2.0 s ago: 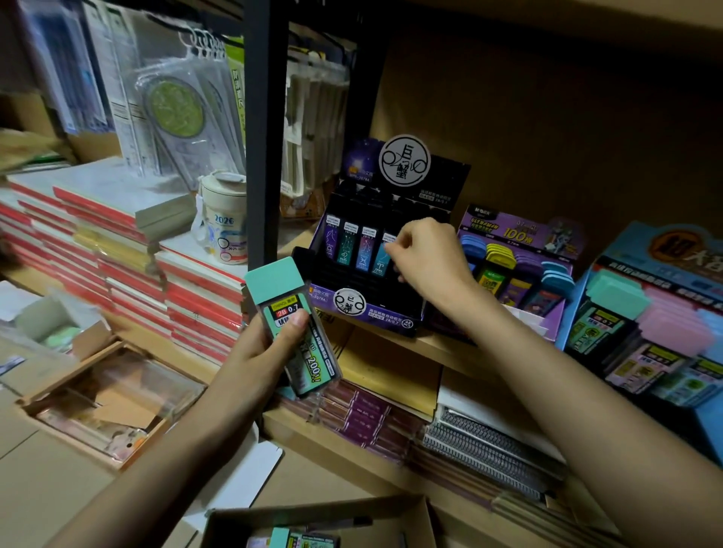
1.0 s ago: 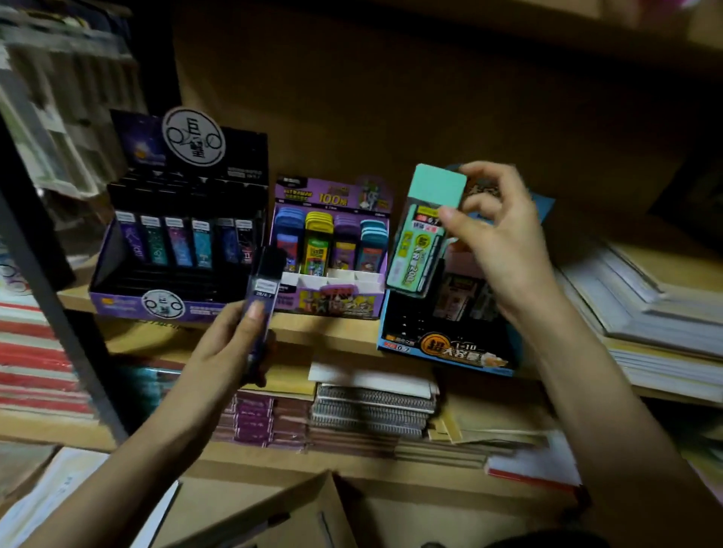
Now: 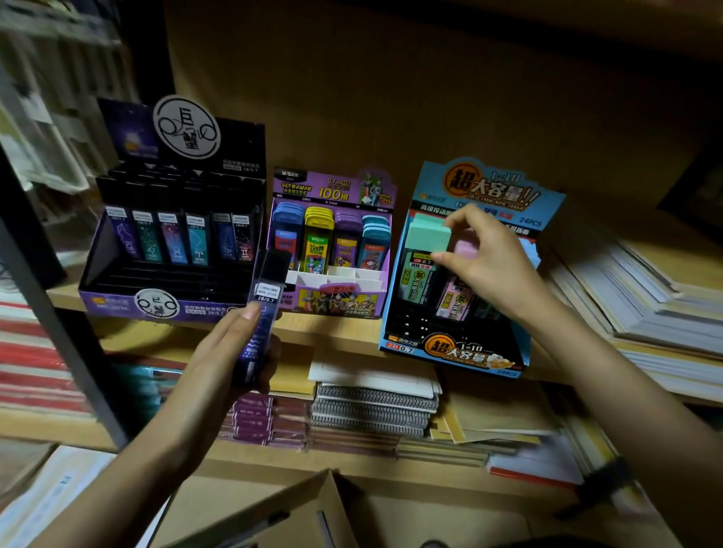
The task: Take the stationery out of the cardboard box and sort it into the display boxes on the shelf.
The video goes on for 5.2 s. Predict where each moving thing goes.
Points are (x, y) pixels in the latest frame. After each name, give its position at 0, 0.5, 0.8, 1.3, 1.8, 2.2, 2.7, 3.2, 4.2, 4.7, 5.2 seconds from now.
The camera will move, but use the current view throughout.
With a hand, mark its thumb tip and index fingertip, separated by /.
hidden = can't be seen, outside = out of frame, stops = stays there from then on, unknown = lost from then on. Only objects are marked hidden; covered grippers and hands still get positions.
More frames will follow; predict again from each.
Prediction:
slim dark blue lead tube: (263, 316) (258, 310) (238, 306) (248, 235) (218, 230) stops
slim blue-violet lead tube: hidden hidden hidden (120, 292) (77, 297) (79, 305) (136, 293) (278, 193) (243, 234) stops
left hand: (260, 300)/(279, 312) (260, 313)/(281, 320) (237, 316)/(266, 310) (105, 309)/(141, 304) (40, 316)/(80, 314) (34, 320)/(79, 313) (95, 313)/(125, 309) (196, 234)/(208, 203) (206, 216)/(211, 183) (172, 239)/(178, 199) outside
right hand: (431, 257)/(442, 230) (413, 243)/(406, 218) (268, 291)/(260, 291) (259, 225)/(263, 226) (220, 221)/(225, 204) (224, 227)/(232, 233) (140, 261)/(139, 263) (283, 167)/(286, 159) (241, 213)/(241, 207) (244, 217)/(237, 178) (276, 512)/(270, 495)

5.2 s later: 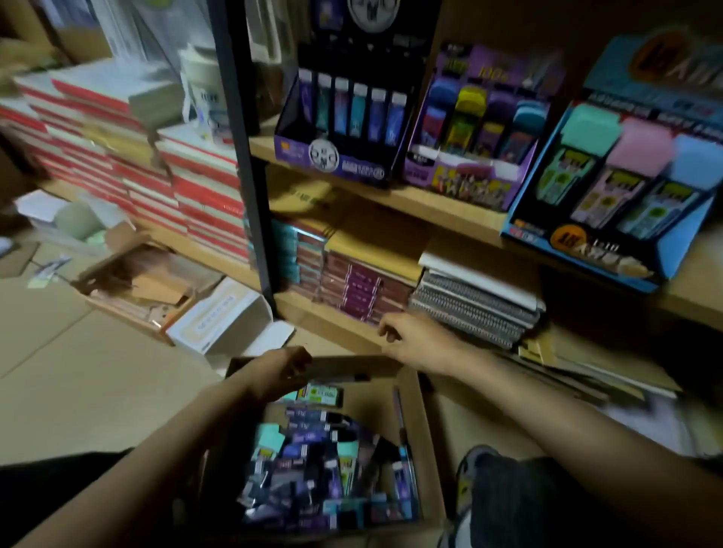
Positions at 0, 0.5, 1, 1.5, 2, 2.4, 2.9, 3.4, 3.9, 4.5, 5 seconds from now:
teal cartoon lead case: hidden hidden hidden hidden (359, 418) (381, 382) (428, 261) (558, 87) (524, 106) (523, 71) (523, 71)
teal cartoon lead case: hidden (365, 516) (360, 519) (372, 465) (342, 376) (360, 331) (377, 225) (383, 169) (376, 177) (391, 183) (408, 191)
light-blue-capped wide lead case: hidden (346, 509) (343, 510) (358, 447) (336, 367) (353, 315) (369, 205) (374, 147) (367, 154) (383, 156) (399, 169)
left hand: (307, 378)/(309, 360) (298, 493)/(290, 446) (295, 506)/(289, 462) (306, 446)/(304, 446) (340, 375)/(343, 377) (366, 323)/(373, 314) (393, 211)/(402, 211) (389, 153)/(397, 151) (379, 157)/(388, 158) (399, 162)/(408, 167) (407, 156)/(422, 172)
right hand: (378, 345)/(375, 334) (372, 514)/(366, 483) (362, 524)/(357, 502) (365, 464)/(365, 453) (348, 395)/(353, 385) (373, 343)/(370, 339) (402, 228)/(401, 219) (574, 67)/(581, 55) (528, 102)/(540, 82) (464, 120)/(455, 121) (428, 150)/(415, 159)

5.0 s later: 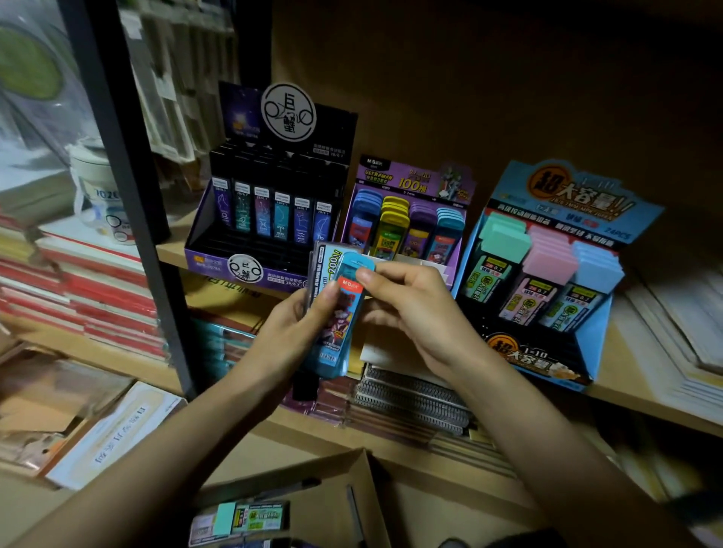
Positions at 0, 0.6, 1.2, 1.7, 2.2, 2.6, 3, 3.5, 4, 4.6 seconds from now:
teal cartoon lead case: (341, 311) (458, 222) (443, 249) (444, 255) stops
light-blue-capped wide lead case: (329, 299) (318, 300) (320, 303) (333, 300) (446, 321) (628, 278) (585, 299) (572, 304) stops
slim dark teal lead tube: hidden hidden hidden (307, 321) (354, 305) (434, 341) (443, 355) (433, 354) (380, 312) (321, 312)
left hand: (336, 288)/(354, 291) (314, 277)/(337, 288) (318, 280)/(340, 292) (335, 276)/(354, 279) (387, 311)/(386, 311) (454, 318)/(467, 322) (466, 332)/(472, 338) (456, 329)/(464, 336) (390, 279)/(393, 283) (304, 350)/(307, 321)
right hand: (358, 272)/(345, 279) (477, 194)/(477, 185) (458, 216)/(455, 205) (332, 326)/(336, 327) (471, 318)/(475, 302) (641, 256)/(649, 243) (593, 285)/(589, 270) (579, 294)/(597, 265) (386, 352)/(376, 344) (337, 295)/(346, 273)

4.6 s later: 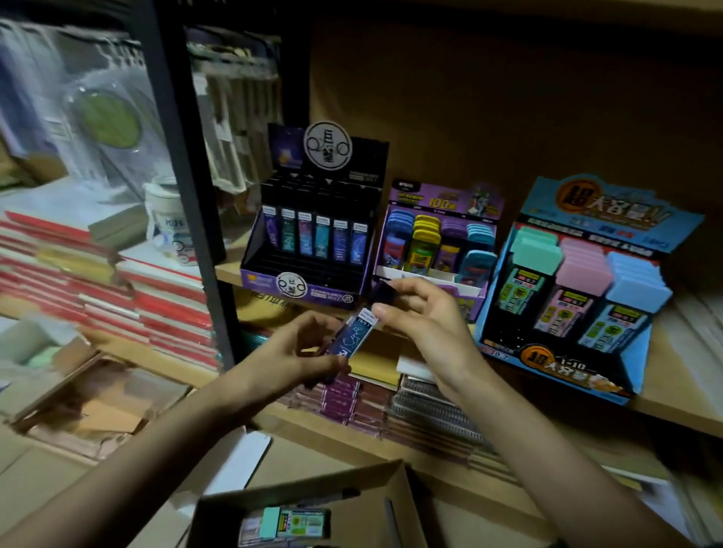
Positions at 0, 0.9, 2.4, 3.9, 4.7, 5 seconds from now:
slim dark teal lead tube: (359, 324) (275, 218) (266, 224) stops
slim black and red lead tube: (322, 345) (137, 284) (289, 215) (284, 226) stops
left hand: (346, 359)/(347, 332) (125, 278)/(153, 287) (265, 270)/(235, 240) (258, 456)/(255, 427) outside outside
right hand: (374, 308)/(381, 288) (266, 197)/(269, 178) (290, 190)/(285, 179) (315, 435)/(310, 414) outside outside

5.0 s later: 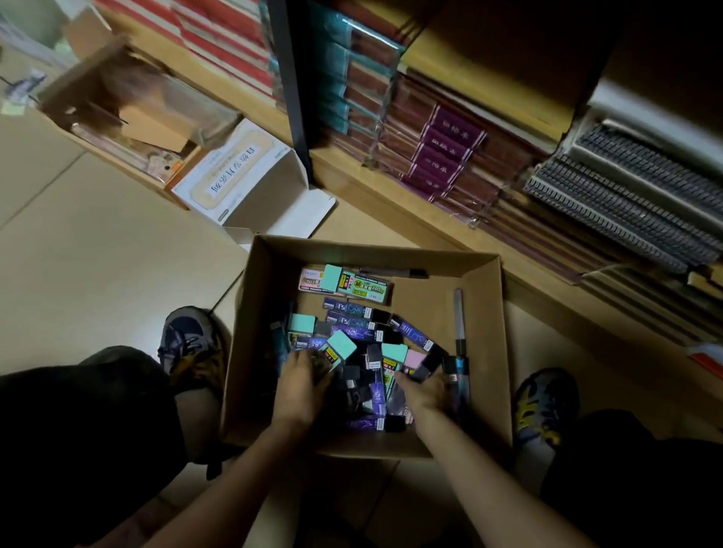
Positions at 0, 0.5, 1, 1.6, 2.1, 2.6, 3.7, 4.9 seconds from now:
slim bright blue lead tube: (416, 379) (406, 383) (415, 379) (430, 353) (442, 314) (560, 226) hidden outside
pink-capped wide lead case: (411, 371) (411, 371) (409, 375) (423, 350) (426, 310) (506, 237) outside outside
mint-capped wide lead case: (330, 356) (336, 358) (339, 384) (331, 357) (406, 333) (544, 294) hidden hidden
left hand: (329, 369)/(316, 346) (334, 378)/(318, 349) (329, 395)/(328, 347) (331, 367)/(325, 352) (414, 301)/(420, 299) (532, 257)/(522, 224) unknown
right hand: (396, 370)/(434, 375) (391, 379)/(396, 380) (399, 378)/(403, 372) (412, 354)/(416, 348) (422, 311)/(427, 302) (540, 209)/(587, 177) unknown

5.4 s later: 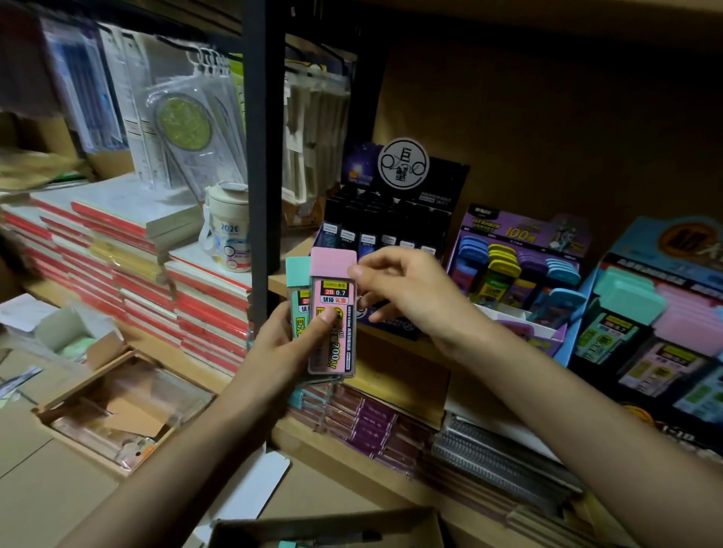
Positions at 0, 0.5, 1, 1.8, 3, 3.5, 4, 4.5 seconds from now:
pink-capped wide lead case: (332, 312) (529, 342) outside outside outside stops
mint-capped wide lead case: (299, 307) (450, 339) (529, 387) (557, 408) (689, 331) (647, 349) (719, 362) (719, 362)
slim light blue lead tube: hidden hidden hidden hidden (497, 366) (506, 368) (506, 366) (485, 355)
left hand: (332, 314)/(332, 299) (432, 319)/(444, 315) (478, 350)/(487, 345) (500, 364)/(511, 353) (501, 356)/(513, 371) (509, 362)/(519, 375) (510, 361)/(519, 376) (502, 358)/(492, 349)
right hand: (351, 267)/(350, 273) (529, 301)/(534, 290) outside (697, 349)/(710, 320) (671, 295)/(680, 283) (631, 314)/(640, 300) (554, 323)/(546, 312) (524, 316)/(501, 311)

